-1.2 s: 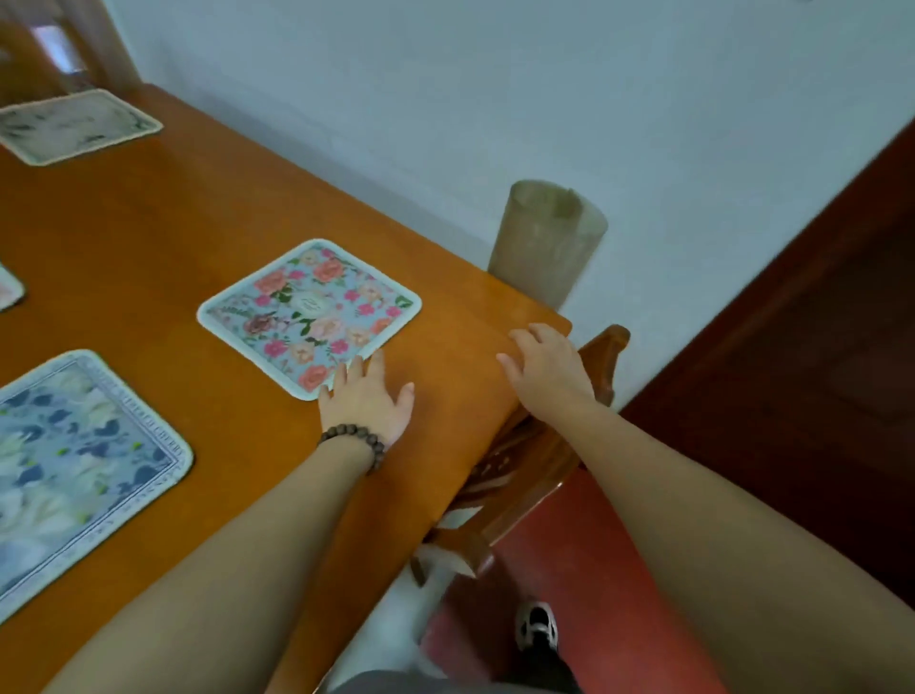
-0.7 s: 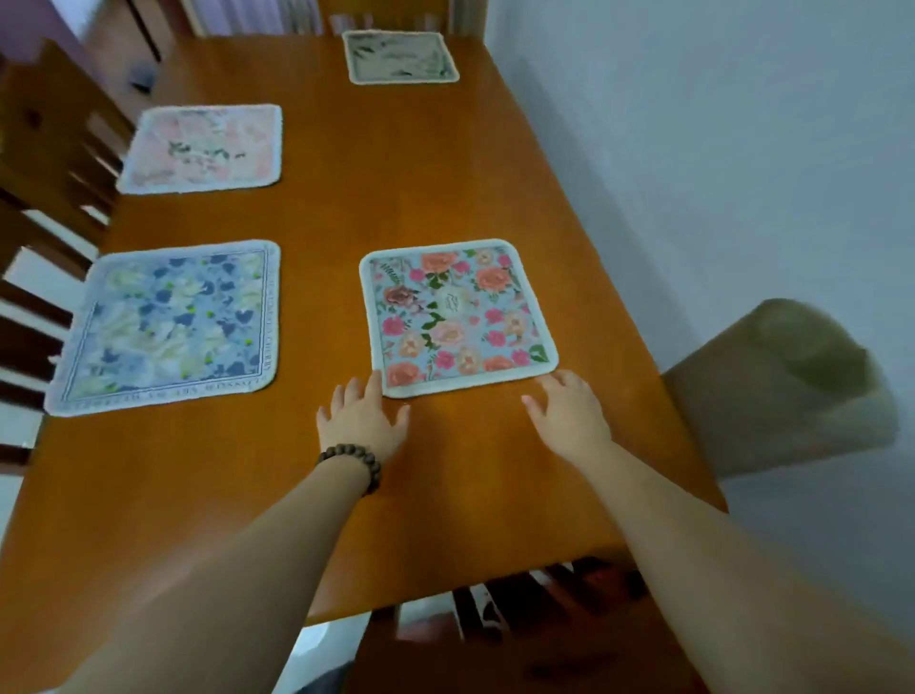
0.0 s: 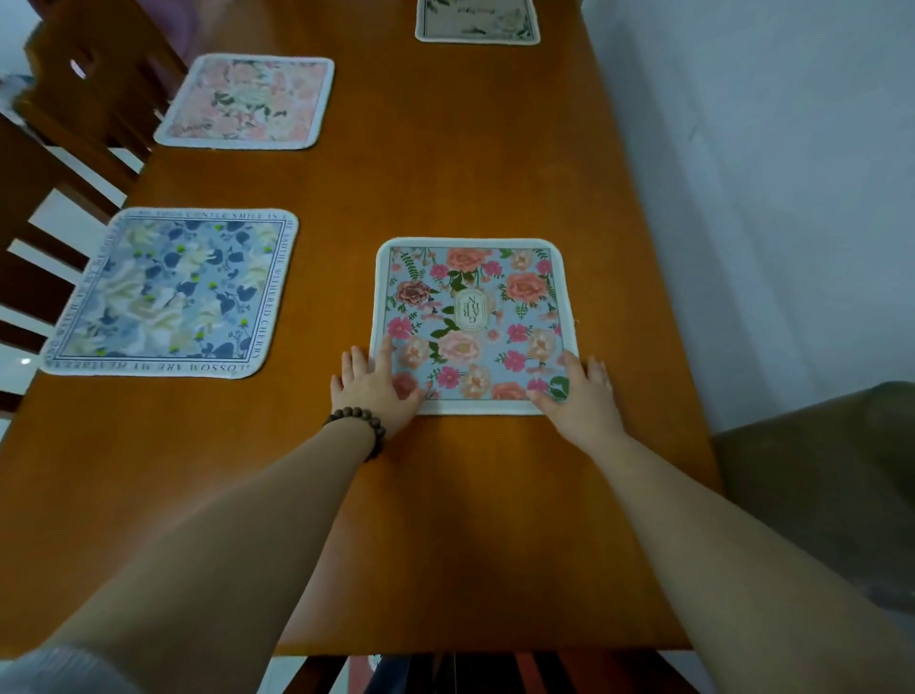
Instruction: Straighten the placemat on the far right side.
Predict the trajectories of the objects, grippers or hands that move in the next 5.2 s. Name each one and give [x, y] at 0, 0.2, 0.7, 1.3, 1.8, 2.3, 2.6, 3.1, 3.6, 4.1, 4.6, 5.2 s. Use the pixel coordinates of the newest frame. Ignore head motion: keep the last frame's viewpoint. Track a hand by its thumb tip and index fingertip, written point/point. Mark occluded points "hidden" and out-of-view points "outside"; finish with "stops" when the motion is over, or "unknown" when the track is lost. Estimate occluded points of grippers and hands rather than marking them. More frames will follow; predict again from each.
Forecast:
light blue placemat with pink and coral roses: [473, 318] [473, 319] [456, 391] [448, 386] [453, 375] [460, 372] [466, 368] [477, 401] [482, 402] [479, 387] [467, 409] [474, 420]
left hand: [426, 384]/[383, 333] [426, 398]/[397, 345] [395, 493]/[373, 427] [405, 553]/[391, 472] [389, 446]/[370, 381] [400, 381]/[373, 330] [398, 420]/[374, 363] [392, 534]/[399, 470] [409, 426]/[398, 360] [416, 361]/[391, 311] [373, 467]/[351, 412] [400, 540]/[357, 444]
right hand: [529, 386]/[567, 350] [516, 395]/[557, 358] [491, 503]/[536, 445] [534, 464]/[548, 399] [508, 452]/[551, 410] [472, 437]/[535, 405] [504, 409]/[548, 369] [538, 421]/[569, 379] [499, 483]/[569, 461] [521, 454]/[572, 421] [529, 410]/[565, 375] [487, 547]/[568, 465]

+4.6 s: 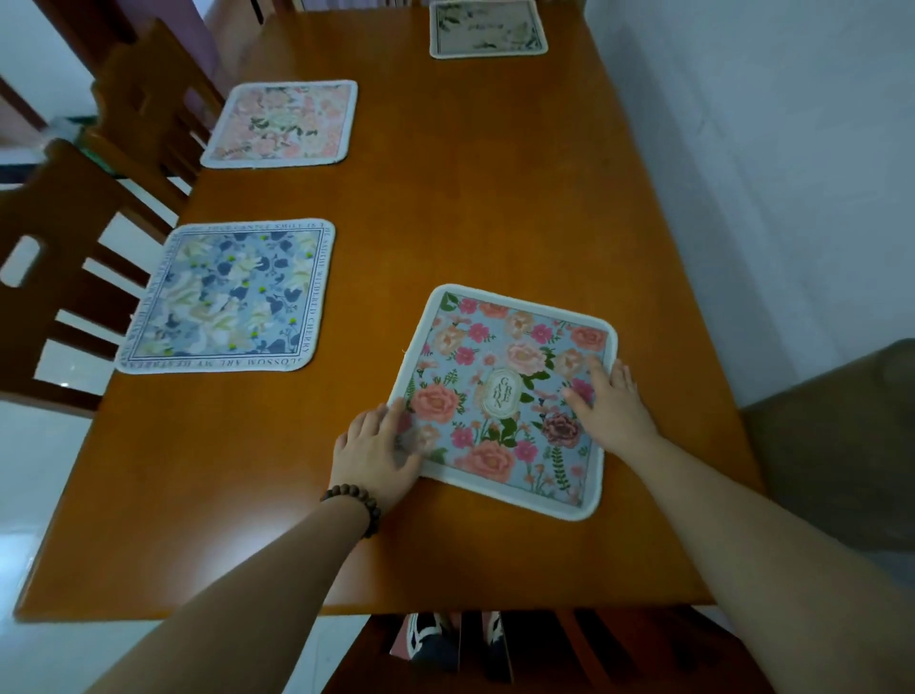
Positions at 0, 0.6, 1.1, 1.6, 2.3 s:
light blue placemat with pink and coral roses: [502, 392] [509, 403] [508, 431] [529, 473] [525, 474]
left hand: [421, 443]/[397, 396] [450, 509]/[405, 424] [442, 551]/[409, 458] [479, 618]/[436, 509] [443, 601]/[417, 496]
right hand: [563, 388]/[594, 354] [531, 514]/[604, 435] [569, 542]/[611, 456] [604, 585]/[632, 487] [604, 598]/[634, 490]

